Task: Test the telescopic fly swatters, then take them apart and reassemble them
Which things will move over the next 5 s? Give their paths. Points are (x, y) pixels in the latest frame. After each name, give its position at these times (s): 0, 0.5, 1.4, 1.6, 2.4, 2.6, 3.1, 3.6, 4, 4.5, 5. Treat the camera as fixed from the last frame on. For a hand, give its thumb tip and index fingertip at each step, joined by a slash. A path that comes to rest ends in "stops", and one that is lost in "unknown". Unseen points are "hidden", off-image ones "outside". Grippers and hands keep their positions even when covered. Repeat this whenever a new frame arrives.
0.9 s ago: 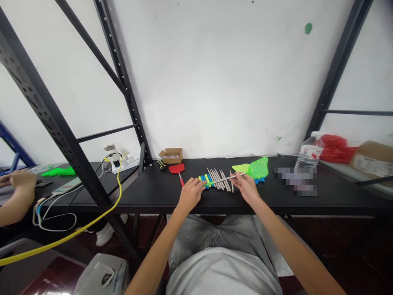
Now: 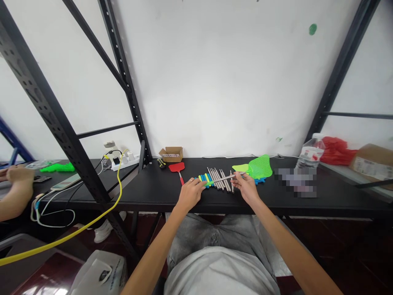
green swatter head with metal rod: (259, 168) (251, 168) (246, 166) (249, 172) (243, 170) (242, 170) (241, 171) (181, 151) (177, 159) (176, 164) (169, 169)
green handle grip: (208, 184) (207, 184) (206, 183) (204, 183) (202, 184) (203, 184) (202, 186) (175, 175) hidden hidden hidden
left hand: (204, 187)/(207, 184) (203, 186)/(206, 184) (203, 187)/(206, 183) (201, 185)/(204, 182) (200, 186)/(203, 182) (201, 187)/(204, 183) (205, 188)/(207, 183) (175, 178)/(179, 172) (182, 177)/(181, 173) (184, 177)/(181, 174) (190, 184)/(184, 176)
right hand: (235, 173)/(234, 174) (231, 174)/(227, 175) (228, 178)/(225, 173) (233, 175)/(231, 169) (241, 172)/(240, 172) (240, 173)/(237, 173) (239, 173)/(235, 173) stops

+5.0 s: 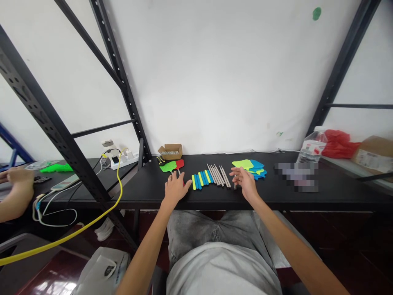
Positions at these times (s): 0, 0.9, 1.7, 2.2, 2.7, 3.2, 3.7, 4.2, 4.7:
green swatter head with metal rod: (168, 167) (181, 165) stops
red fly swatter: (180, 166) (188, 166) stops
yellow handle grip: (193, 182) (193, 182) (193, 182) (193, 181) (193, 180) (193, 179) (192, 179) (193, 179) (206, 172)
telescopic metal rod: (235, 183) (235, 183) (235, 183) (235, 178) (233, 178) (234, 180) (234, 180) (236, 172) (241, 168)
left hand: (189, 181)/(183, 173) (186, 185)/(186, 181) (198, 184)/(196, 179) (198, 183)/(197, 178) (195, 182)/(196, 178) (194, 183)/(191, 182) (193, 184)/(190, 187) (192, 184)/(189, 189) (201, 179)/(201, 180)
right hand: (241, 167)/(232, 170) (241, 167)/(233, 170) (240, 167)/(233, 170) (234, 177)/(238, 180) (235, 181)/(238, 186) (235, 182)/(239, 189) (234, 183)/(239, 189) (237, 174)/(237, 180) (238, 172)/(239, 177)

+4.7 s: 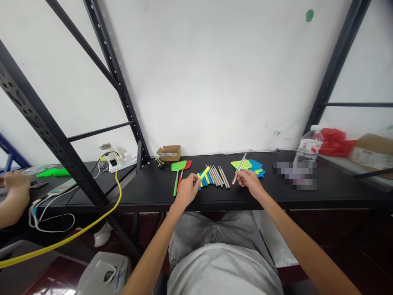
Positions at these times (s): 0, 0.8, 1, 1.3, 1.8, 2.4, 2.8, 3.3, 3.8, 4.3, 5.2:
yellow handle grip: (204, 174) (213, 181) (212, 180) (211, 180) (209, 181) (208, 177) (206, 176) (209, 178) (206, 177) (204, 179) (195, 181)
telescopic metal rod: (239, 168) (236, 176) (236, 175) (234, 176) (236, 175) (235, 173) (231, 172) (230, 177) (228, 174) (225, 178) (218, 173)
left hand: (200, 180)/(200, 181) (205, 184)/(209, 183) (205, 184)/(209, 183) (205, 185)/(210, 183) (206, 187)/(209, 184) (205, 182)/(207, 183) (204, 182)/(206, 181) (208, 187)/(209, 185) (205, 182)/(207, 181) (205, 185)/(207, 184) (203, 181)/(207, 182)
right hand: (237, 172)/(238, 177) (237, 172)/(231, 176) (239, 171)/(233, 175) (238, 172)/(232, 176) (234, 172)/(229, 176) (236, 170)/(232, 172) (240, 168)/(235, 170) (231, 174)/(226, 180) (236, 171)/(232, 173) (231, 174)/(229, 177) (236, 170)/(242, 163)

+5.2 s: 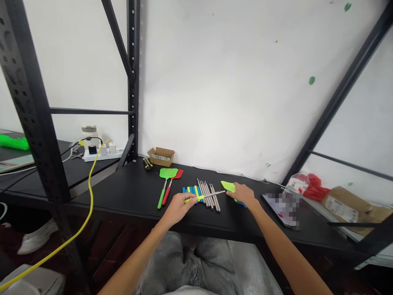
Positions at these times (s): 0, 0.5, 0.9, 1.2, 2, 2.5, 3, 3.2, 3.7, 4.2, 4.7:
yellow handle grip: (195, 199) (194, 199) (196, 198) (198, 200) (199, 201) (202, 203) (201, 203) (201, 203) (198, 208) (179, 189) (177, 189)
telescopic metal rod: (214, 193) (214, 193) (214, 192) (215, 195) (216, 196) (216, 196) (215, 197) (215, 197) (211, 201) (185, 178) (175, 182)
yellow swatter head: (229, 187) (234, 173) (249, 190) (245, 193) (241, 190) (242, 190) (241, 189) (242, 190) (235, 190) (194, 166) (179, 174)
left hand: (197, 198)/(200, 200) (196, 198)/(198, 200) (197, 198)/(198, 200) (198, 199)/(199, 201) (198, 200)/(200, 202) (199, 200)/(195, 212) (199, 201)/(199, 209) (198, 201)/(199, 208) (203, 207)/(205, 206) (179, 190)/(184, 186) (172, 197)/(176, 191)
right hand: (227, 192)/(234, 186) (238, 177)/(238, 183) (237, 193)/(238, 192) (238, 193)/(239, 195) (234, 195)/(234, 192) (234, 194)/(232, 193) (232, 196)/(229, 193) (231, 196)/(228, 193) (227, 196)/(224, 196) stops

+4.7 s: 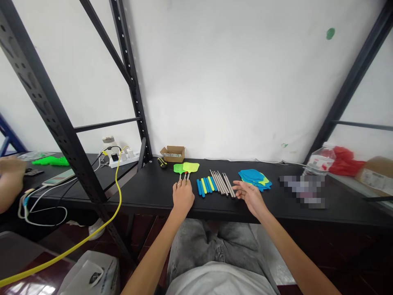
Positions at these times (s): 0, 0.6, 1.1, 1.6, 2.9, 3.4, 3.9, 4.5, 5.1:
yellow handle grip: (189, 181) (189, 181) (190, 190) stops
blue handle grip: (199, 187) (199, 187) (199, 187) (198, 183) (206, 187) (206, 187) (207, 189) (208, 188) (214, 190)
telescopic metal rod: (230, 185) (230, 185) (230, 184) (229, 183) (238, 175) (252, 176) (254, 181) (252, 180) (249, 179)
left hand: (188, 189)/(191, 183) (196, 189)/(193, 184) (203, 189)/(202, 188) (201, 190)/(202, 188) (201, 189)/(204, 185) (199, 189)/(203, 182) (199, 191)/(205, 186) (204, 189)/(205, 188) (209, 192)/(209, 186)
right hand: (240, 181)/(234, 182) (240, 182)/(234, 183) (234, 189)/(233, 187) (235, 189)/(234, 187) (243, 183)/(240, 189) (243, 183)/(243, 182) (252, 177)/(245, 182) (254, 177)/(252, 181) (259, 176)/(250, 178)

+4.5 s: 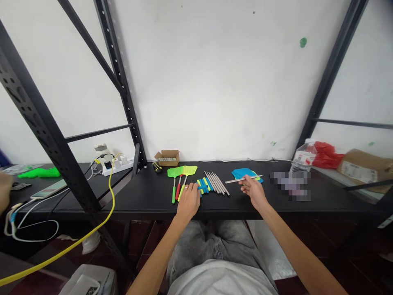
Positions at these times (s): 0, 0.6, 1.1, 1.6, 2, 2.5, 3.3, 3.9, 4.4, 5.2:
blue handle grip: (200, 188) (205, 190) stops
telescopic metal rod: (243, 179) (241, 177) (233, 180) (231, 182) (231, 183) (229, 181) (226, 186) (225, 187) (224, 188) (222, 185)
right hand: (245, 175)/(244, 179) (250, 174)/(242, 177) (240, 177)/(239, 180) (238, 179)/(237, 181) (236, 180)/(233, 182) (238, 178)/(237, 178) (232, 183)/(233, 188) (232, 181)/(236, 193) (228, 187)/(227, 187) (231, 182)/(228, 180)

